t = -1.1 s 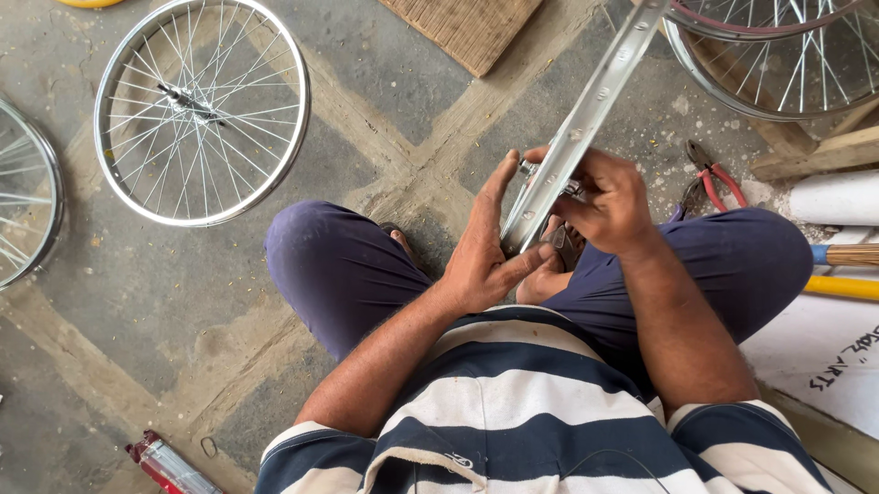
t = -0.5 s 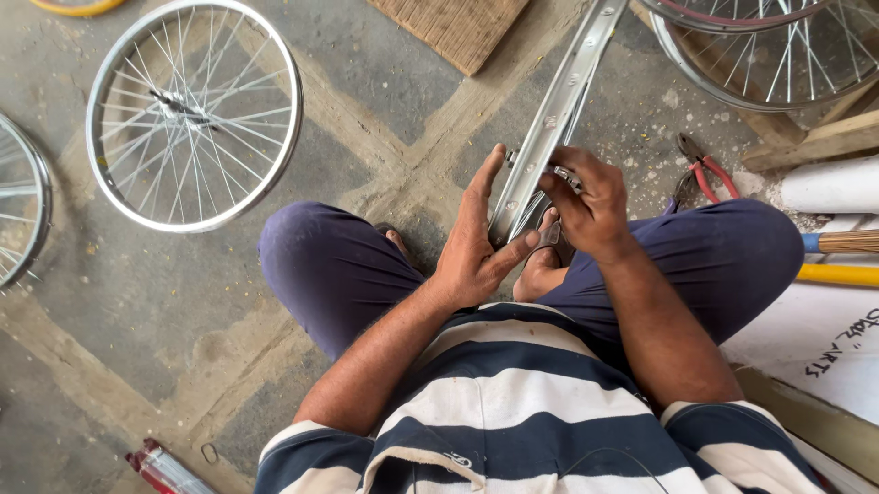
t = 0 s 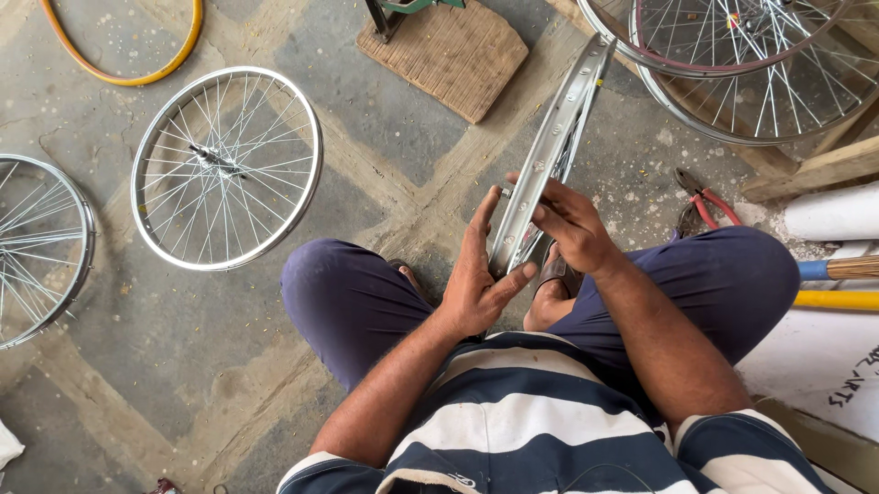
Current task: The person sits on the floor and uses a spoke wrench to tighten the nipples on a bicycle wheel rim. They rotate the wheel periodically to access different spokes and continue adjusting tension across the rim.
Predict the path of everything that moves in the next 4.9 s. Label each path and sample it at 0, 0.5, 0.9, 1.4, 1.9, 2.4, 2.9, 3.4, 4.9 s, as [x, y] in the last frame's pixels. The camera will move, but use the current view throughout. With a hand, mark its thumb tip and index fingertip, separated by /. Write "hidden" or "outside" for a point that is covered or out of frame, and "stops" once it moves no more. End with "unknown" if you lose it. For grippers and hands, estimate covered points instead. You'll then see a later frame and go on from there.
silver spoked bicycle wheel: [548, 154] [557, 157] [556, 155] [553, 166] [533, 180] [552, 163] [552, 160] [553, 171] [554, 163]
small metal spoke wrench: [551, 213] [547, 219] [548, 220] [548, 222] hidden hidden hidden [537, 230] [550, 232]
left hand: [533, 270]/[490, 195] [538, 275]/[495, 196] [535, 274]/[491, 197] [537, 278]/[495, 199] [554, 209]/[523, 112] [518, 282]/[488, 192] [530, 276]/[503, 201] [531, 277]/[500, 201] [537, 281]/[510, 203]
right hand: [533, 207]/[517, 182] [510, 195]/[551, 212] [543, 208]/[532, 192] [507, 205]/[549, 216] [545, 203]/[545, 185] [551, 205]/[526, 192] [542, 233]/[541, 215] [519, 232]/[519, 200] [520, 228]/[539, 199]

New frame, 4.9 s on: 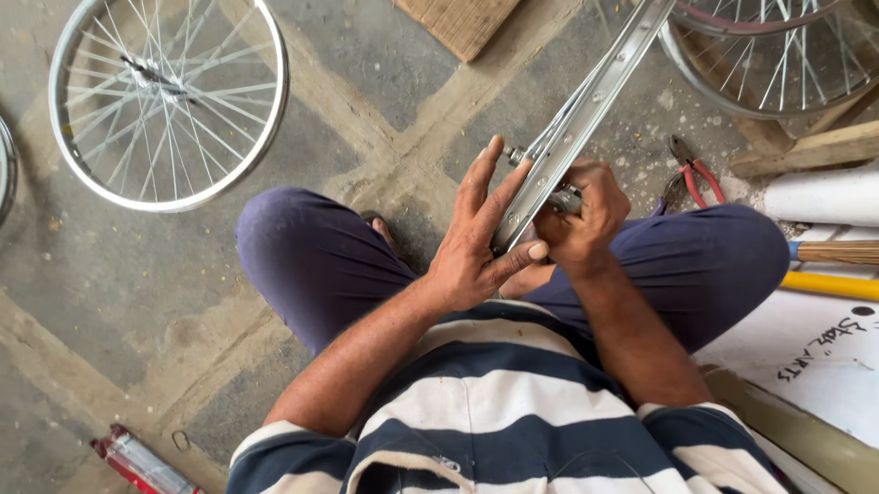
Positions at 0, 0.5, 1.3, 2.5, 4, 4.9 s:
silver spoked bicycle wheel: [580, 121] [570, 113] [582, 109] [559, 124] [557, 135] [559, 135]
small metal spoke wrench: [564, 200] [538, 190] hidden hidden hidden hidden
left hand: [546, 254]/[524, 165] [540, 250]/[516, 163] [543, 249]/[496, 149] [544, 200]/[513, 101] [544, 220]/[495, 126] [551, 232]/[501, 131]
right hand: [532, 195]/[556, 162] [509, 189]/[507, 156] [549, 183]/[533, 158] [545, 132]/[534, 119] [503, 165]/[507, 128] [547, 182]/[540, 155]

